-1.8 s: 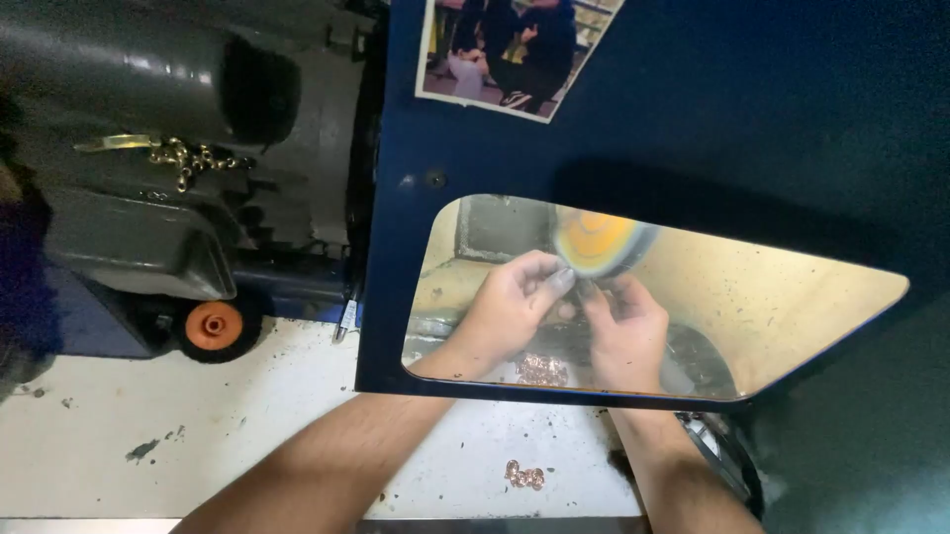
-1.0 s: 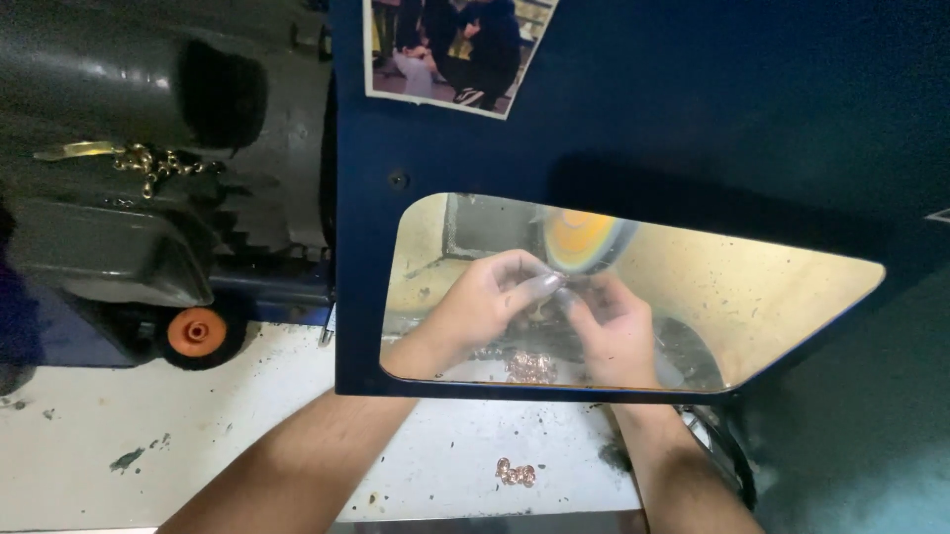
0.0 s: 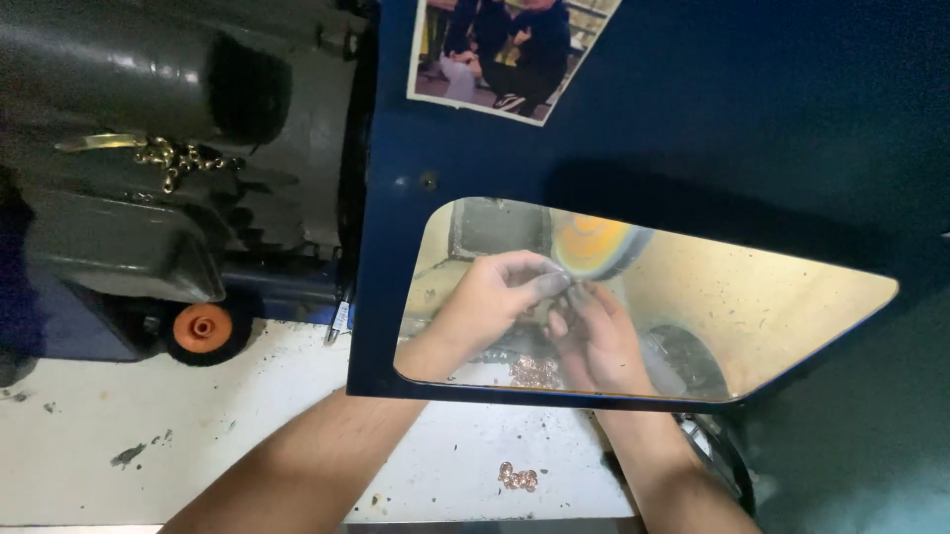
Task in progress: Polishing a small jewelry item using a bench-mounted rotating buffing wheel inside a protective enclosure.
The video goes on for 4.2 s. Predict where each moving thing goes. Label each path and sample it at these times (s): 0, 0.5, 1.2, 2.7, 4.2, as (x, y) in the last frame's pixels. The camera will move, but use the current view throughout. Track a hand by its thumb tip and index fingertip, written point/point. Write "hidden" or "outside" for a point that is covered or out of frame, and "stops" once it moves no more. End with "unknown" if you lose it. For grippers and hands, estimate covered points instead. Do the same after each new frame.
small rose-gold jewelry piece: (512, 481) (512, 481) (512, 481) (512, 481) (567, 335)
left hand: (570, 282)/(573, 275) (578, 296)/(577, 288) (556, 284)/(562, 294) (558, 306)/(556, 310) (558, 307)/(558, 307)
right hand: (568, 288)/(568, 296) (576, 299)/(568, 299) (552, 353)/(555, 333) (528, 505)/(513, 476) (577, 362)/(571, 331)

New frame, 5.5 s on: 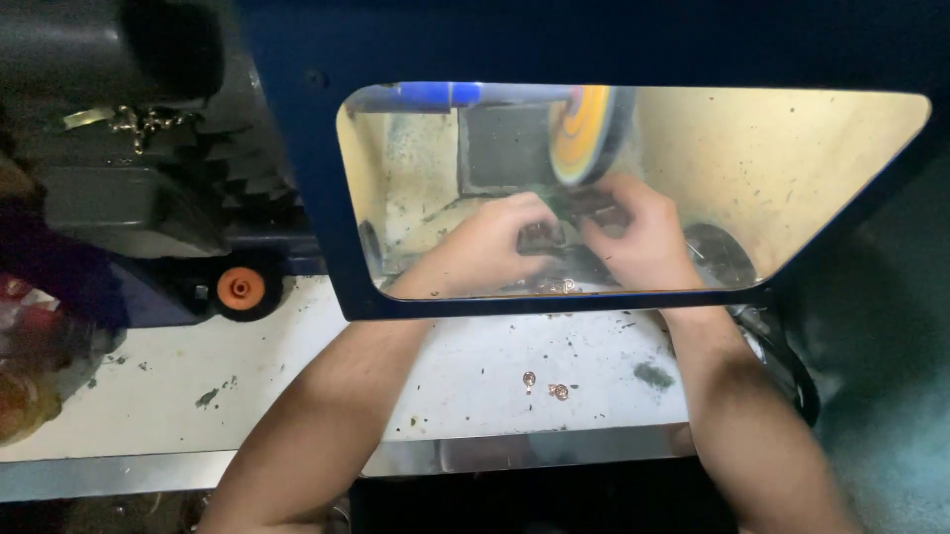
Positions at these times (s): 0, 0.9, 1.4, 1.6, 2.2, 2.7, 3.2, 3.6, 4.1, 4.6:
small rose-gold jewelry piece: (573, 217) (567, 215) (569, 213) (569, 212) (575, 213) (570, 218) (575, 217) (570, 217) (566, 208) (554, 206)
left hand: (544, 259)/(564, 232) (546, 274)/(563, 241) (552, 285)/(565, 246) (554, 278)/(562, 238) (557, 281)/(565, 241) (546, 292)/(563, 244) (557, 223)/(549, 211) (557, 222)/(562, 204) (546, 212)/(556, 198) (540, 199)/(557, 193)
right hand: (571, 220)/(582, 188) (569, 219)/(572, 198) (572, 220)/(568, 195) (572, 219)/(577, 197) (584, 213)/(589, 195) (582, 214)/(588, 200) (576, 218)/(581, 193) (578, 223)/(584, 195) (574, 222)/(576, 190) (551, 215)/(547, 203)

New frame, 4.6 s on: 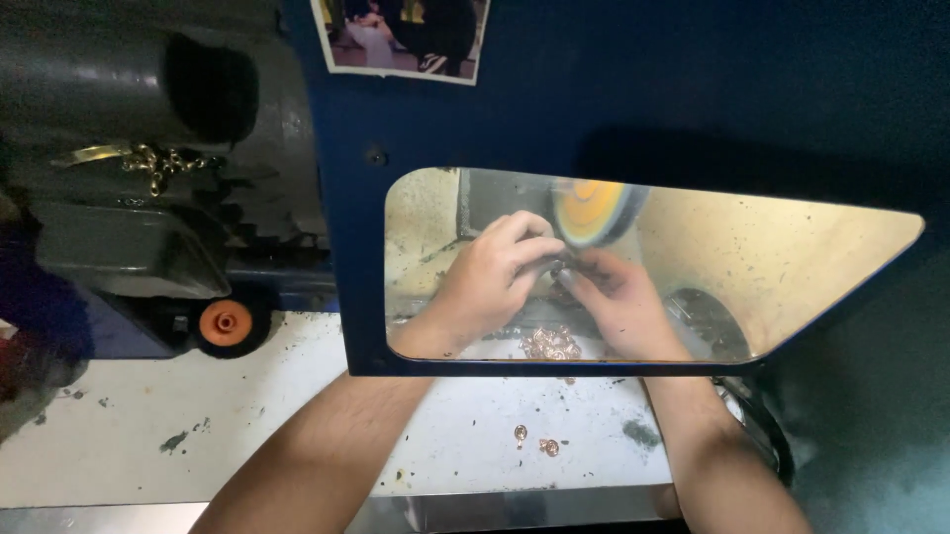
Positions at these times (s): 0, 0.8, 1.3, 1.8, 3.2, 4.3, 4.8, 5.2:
small rose-gold jewelry piece: (561, 264) (593, 252) (589, 251) (578, 264) (569, 277) (568, 265) (588, 263) (586, 263)
left hand: (549, 257)/(565, 253) (550, 249)/(553, 237) (542, 277)/(550, 244) (476, 478)/(472, 462) (440, 454)/(438, 432) (550, 281)/(548, 275) (530, 449)/(567, 449) (549, 451)/(560, 460)
right hand: (557, 272)/(552, 258) (592, 266)/(576, 253) (592, 258)/(594, 257) (593, 273)/(585, 261) (579, 285)/(573, 277) (575, 272)/(567, 268) (599, 266)/(592, 262) (601, 271)/(593, 263)

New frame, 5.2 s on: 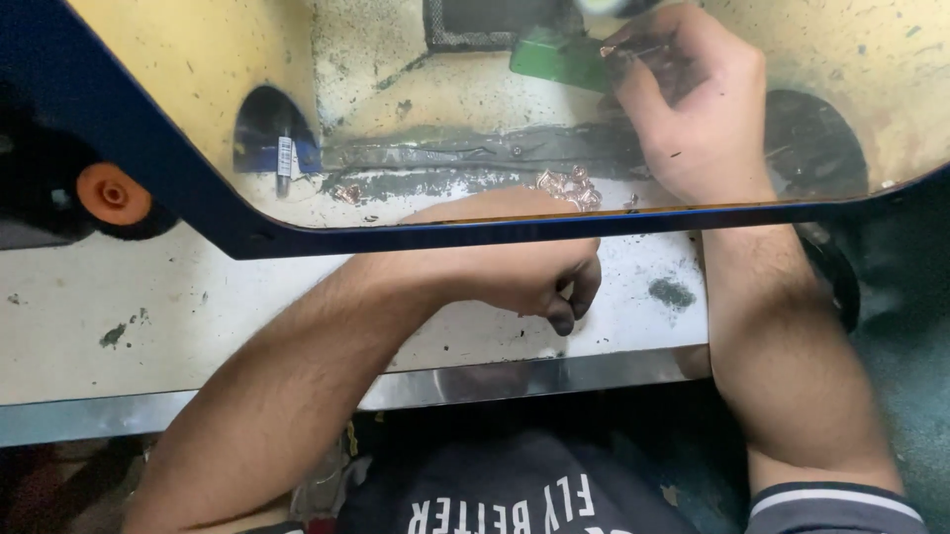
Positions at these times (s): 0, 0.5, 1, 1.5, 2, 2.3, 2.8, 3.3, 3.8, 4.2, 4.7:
small rose-gold jewelry piece: (609, 50) (607, 53) (603, 56) (601, 57) (604, 77) (583, 87) (582, 78) (584, 78) (610, 50) (600, 41) (617, 23)
left hand: (549, 317)/(562, 326) (550, 294)/(563, 302) (518, 280)/(538, 304) (529, 281)/(552, 306) (584, 114)/(595, 80) (566, 94)/(577, 71) (538, 78)/(572, 54) (560, 70)/(574, 54) (579, 57)/(588, 33) (569, 35)/(584, 14) (578, 32)/(591, 24)
right hand: (631, 63)/(619, 50) (621, 55)/(618, 50) (632, 72)/(620, 52) (618, 65)/(618, 52) (604, 90)/(600, 67) (592, 98)/(596, 90) (588, 95)/(590, 66) (591, 94)/(595, 79) (610, 70)/(606, 64) (612, 51)/(598, 42) (608, 37)/(601, 33)

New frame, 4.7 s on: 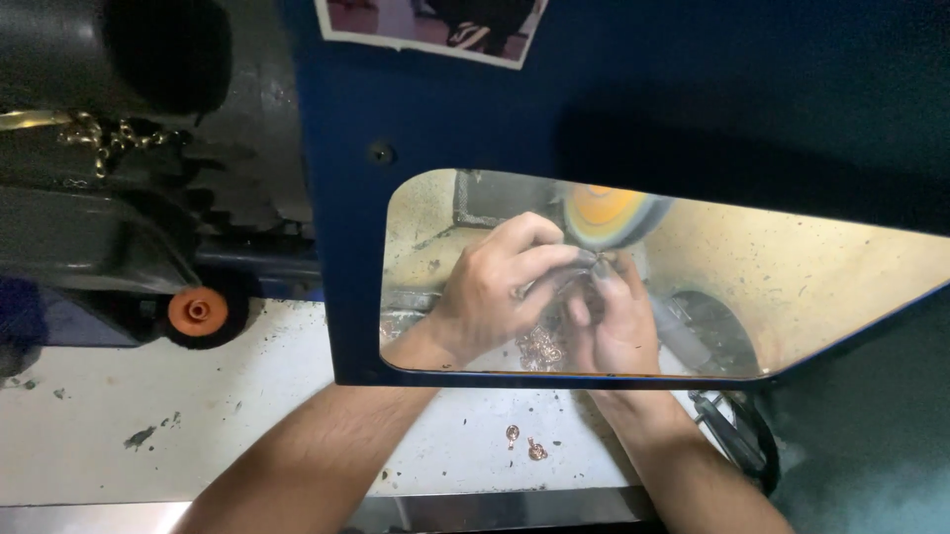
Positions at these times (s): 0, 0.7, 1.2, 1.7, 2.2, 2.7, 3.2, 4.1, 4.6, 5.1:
small rose-gold jewelry piece: (597, 257) (581, 254) (599, 255) (572, 260) (561, 257) (563, 255) (561, 266) (577, 248) (573, 240) (586, 257)
left hand: (574, 260)/(582, 258) (566, 251)/(569, 246) (575, 258)/(584, 257) (558, 256)/(560, 246) (549, 259)/(552, 250) (553, 258)/(554, 250) (553, 264)/(567, 254) (564, 252)/(564, 242) (565, 245)/(561, 238) (570, 262)/(567, 256)
right hand: (590, 261)/(585, 257) (575, 245)/(575, 250) (593, 258)/(587, 266) (559, 275)/(568, 265) (553, 270)/(578, 256) (547, 258)/(555, 238) (544, 273)/(535, 265) (577, 252)/(581, 260) (573, 243)/(570, 247) (585, 255)/(577, 273)

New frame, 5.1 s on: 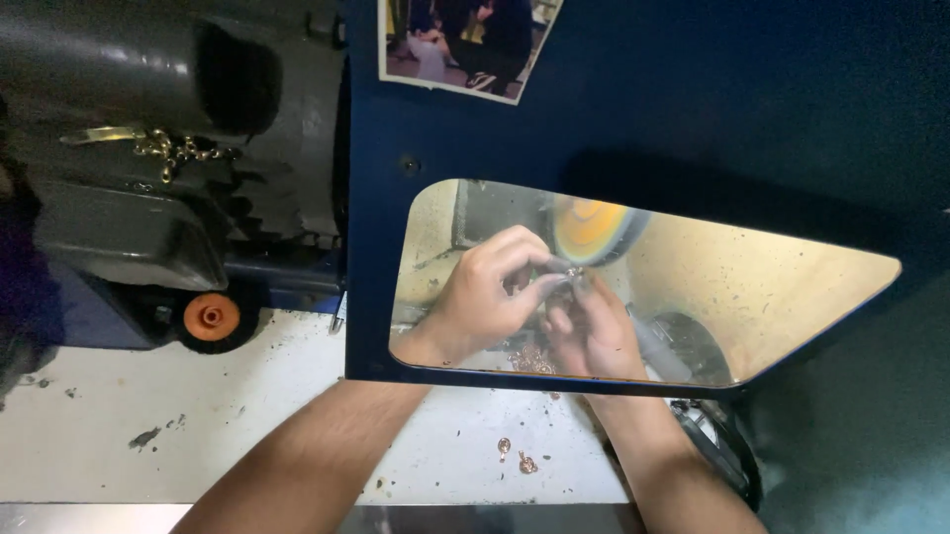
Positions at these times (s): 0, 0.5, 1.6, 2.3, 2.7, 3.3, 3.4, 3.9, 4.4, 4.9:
right hand: (573, 272)/(566, 288) (570, 288)/(556, 289) (550, 288)/(553, 279) (547, 282)/(547, 286) (567, 273)/(560, 274) (569, 278)/(569, 276) (563, 278)/(564, 276) (569, 269)/(548, 268) (565, 264)/(553, 273) (560, 283)/(568, 263)

